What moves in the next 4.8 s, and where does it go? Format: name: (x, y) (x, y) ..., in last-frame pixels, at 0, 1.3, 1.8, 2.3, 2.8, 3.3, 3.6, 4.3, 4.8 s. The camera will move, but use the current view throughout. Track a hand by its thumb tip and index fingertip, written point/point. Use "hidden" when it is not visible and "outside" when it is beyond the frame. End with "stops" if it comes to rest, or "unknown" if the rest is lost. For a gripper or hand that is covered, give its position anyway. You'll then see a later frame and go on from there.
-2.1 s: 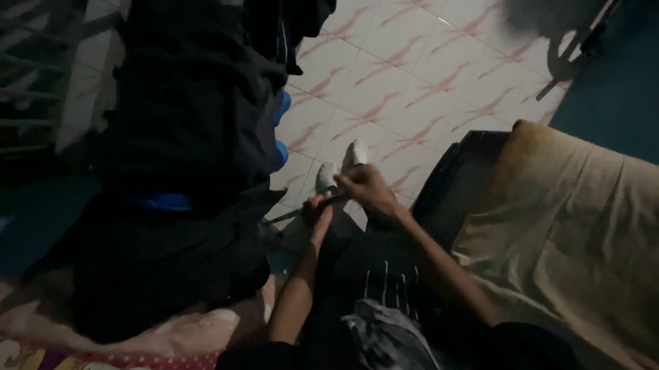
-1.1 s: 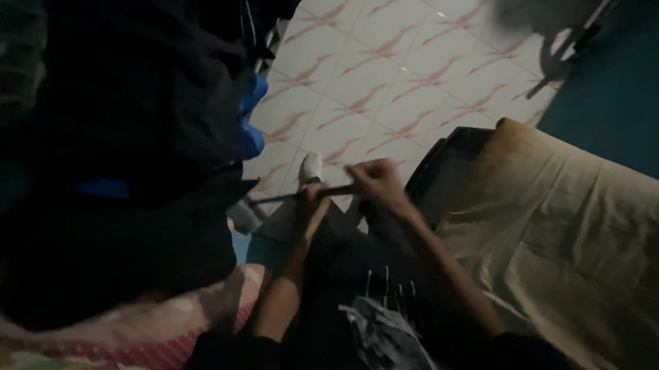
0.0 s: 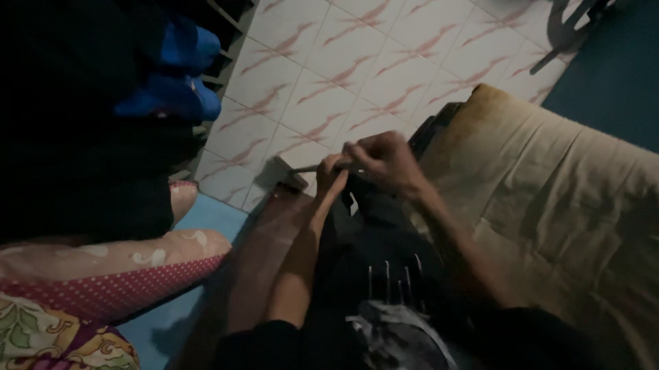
long-handled broom: (320, 168) (351, 154) (377, 179) (395, 158) (318, 166) (270, 154) (319, 66) (225, 145) outside
left hand: (351, 154)/(346, 161) (381, 149)/(371, 149) (417, 171)/(407, 171) (410, 159)/(410, 150) (359, 150)/(359, 146) (301, 141)/(294, 142) (354, 70)/(347, 80) (258, 143)/(251, 144) (343, 19)/(332, 26)
right hand: (349, 145)/(359, 162) (369, 200)/(379, 212) (431, 193)/(448, 211) (393, 219)/(405, 222) (381, 176)/(399, 196) (283, 144)/(292, 153) (342, 66)/(367, 88) (239, 124)/(253, 139) (318, 8)/(321, 43)

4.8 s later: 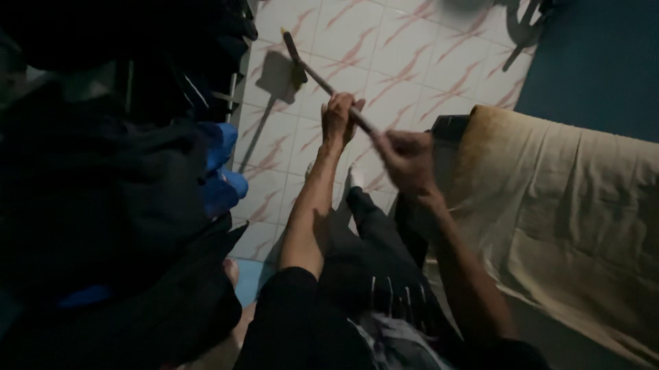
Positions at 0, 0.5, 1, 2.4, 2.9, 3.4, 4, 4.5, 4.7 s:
long-handled broom: (332, 92) (281, 195) (316, 77) outside outside outside outside outside (314, 38)
left hand: (362, 102)/(353, 108) (312, 181)/(304, 186) (345, 89)/(333, 92) outside outside outside outside outside (344, 36)/(341, 47)
right hand: (376, 131)/(382, 155) (318, 153)/(327, 171) (369, 95)/(377, 119) outside outside outside outside outside outside

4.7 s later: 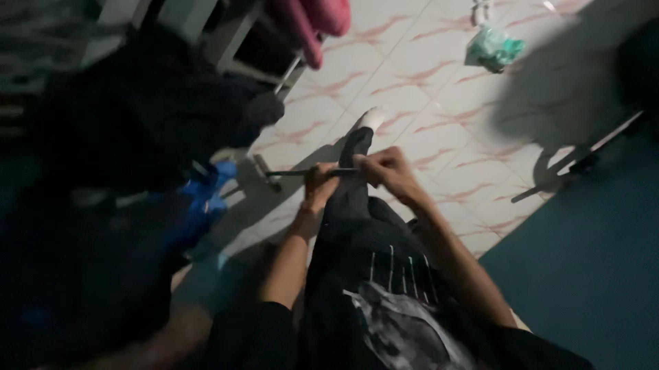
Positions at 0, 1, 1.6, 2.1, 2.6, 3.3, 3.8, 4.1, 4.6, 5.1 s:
long-handled broom: (306, 173) (366, 119) (263, 213) (243, 213) (353, 124) (237, 231) (312, 171) (404, 130) (334, 209) (286, 246)
left hand: (341, 166)/(338, 169) (397, 133)/(383, 133) (304, 207)/(301, 208) (276, 202)/(269, 208) (380, 136)/(367, 133) (271, 214)/(264, 223) (345, 167)/(337, 166) (421, 144)/(409, 139) (369, 193)/(358, 197) (309, 229)/(302, 228)
right hand: (361, 161)/(366, 178) (366, 175)/(374, 196) (305, 203)/(317, 223) (253, 213)/(254, 215) (330, 186)/(340, 205) (262, 209)/(269, 215) (342, 184)/(346, 202) (396, 199)/(405, 222) (414, 205)/(416, 228) (305, 246)/(307, 247)

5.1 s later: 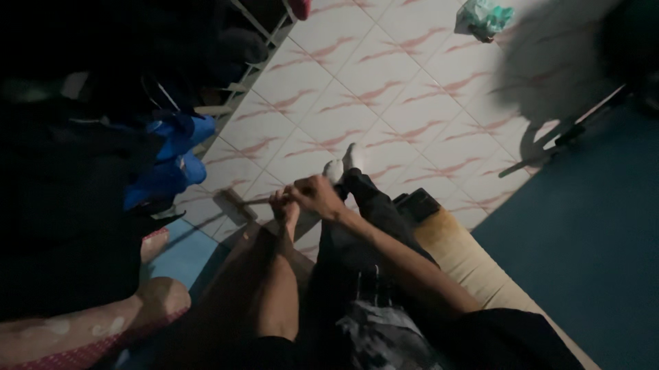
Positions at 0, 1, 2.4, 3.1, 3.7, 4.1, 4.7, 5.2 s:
long-handled broom: (272, 200) (400, 78) (485, 128) (376, 206) (394, 196) (500, 145) (379, 217) (377, 221)
left hand: (296, 190)/(289, 189) (447, 98)/(425, 99) (484, 137)/(469, 136) (399, 181)/(388, 189) (413, 185)/(404, 186) (498, 151)/(484, 147) (409, 201)/(393, 202) (393, 205)/(390, 205)
right hand: (292, 190)/(294, 193) (452, 160)/(451, 196) (466, 199)/(485, 217) (457, 195)/(459, 205) (449, 205)/(445, 215) (499, 219)/(503, 232) (491, 227)/(481, 239) (421, 227)/(415, 235)

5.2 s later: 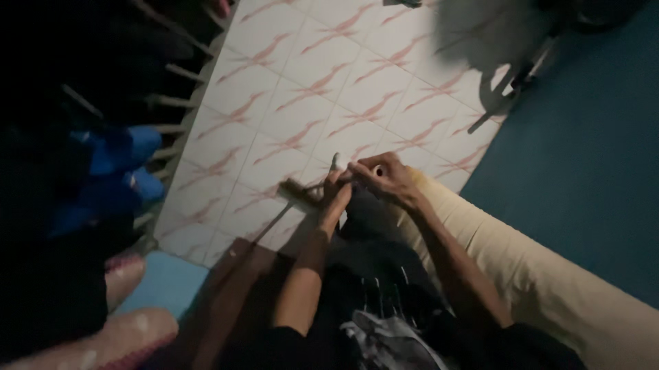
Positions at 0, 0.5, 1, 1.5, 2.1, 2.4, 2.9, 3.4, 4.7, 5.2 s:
long-handled broom: (327, 185) (436, 32) (394, 0) (317, 181) (318, 106) (357, 74) (340, 192) (348, 147) (370, 129) outside
left hand: (349, 171)/(347, 174) (418, 58)/(412, 61) outside (325, 120)/(325, 131) (304, 113)/(301, 109) (319, 136)/(305, 118) (343, 137)/(330, 146) (343, 152)/(340, 147) (394, 119)/(371, 116) outside
right hand: (356, 168)/(356, 180) (415, 92)/(418, 98) (367, 33)/(407, 17) (309, 176)/(317, 186) (305, 90)/(313, 92) (340, 61)/(331, 60) (328, 157)/(324, 167) (316, 134)/(339, 136) (355, 129)/(357, 130) outside

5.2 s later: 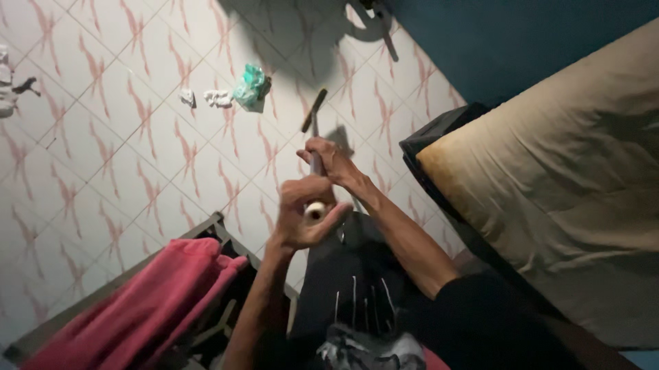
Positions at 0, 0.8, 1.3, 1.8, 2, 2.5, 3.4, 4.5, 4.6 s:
long-handled broom: (315, 142) (337, 149) (316, 91) (401, 108) (376, 99) (397, 29) (433, 44) (414, 52) (393, 54)
left hand: (348, 203)/(333, 211) (333, 167)/(324, 169) (303, 121)/(292, 136) (402, 114)/(399, 117) (376, 105)/(374, 111) (404, 16)/(401, 38) (437, 22)/(429, 28) (423, 52)/(416, 60) (409, 48)/(403, 57)
right hand: (302, 154)/(312, 152) (328, 151)/(330, 158) (293, 111)/(309, 117) (383, 128)/(387, 121) (352, 126)/(356, 126) (349, 71)/(355, 80) (403, 80)/(411, 79) (399, 81)/(396, 84) (377, 80)/(377, 87)

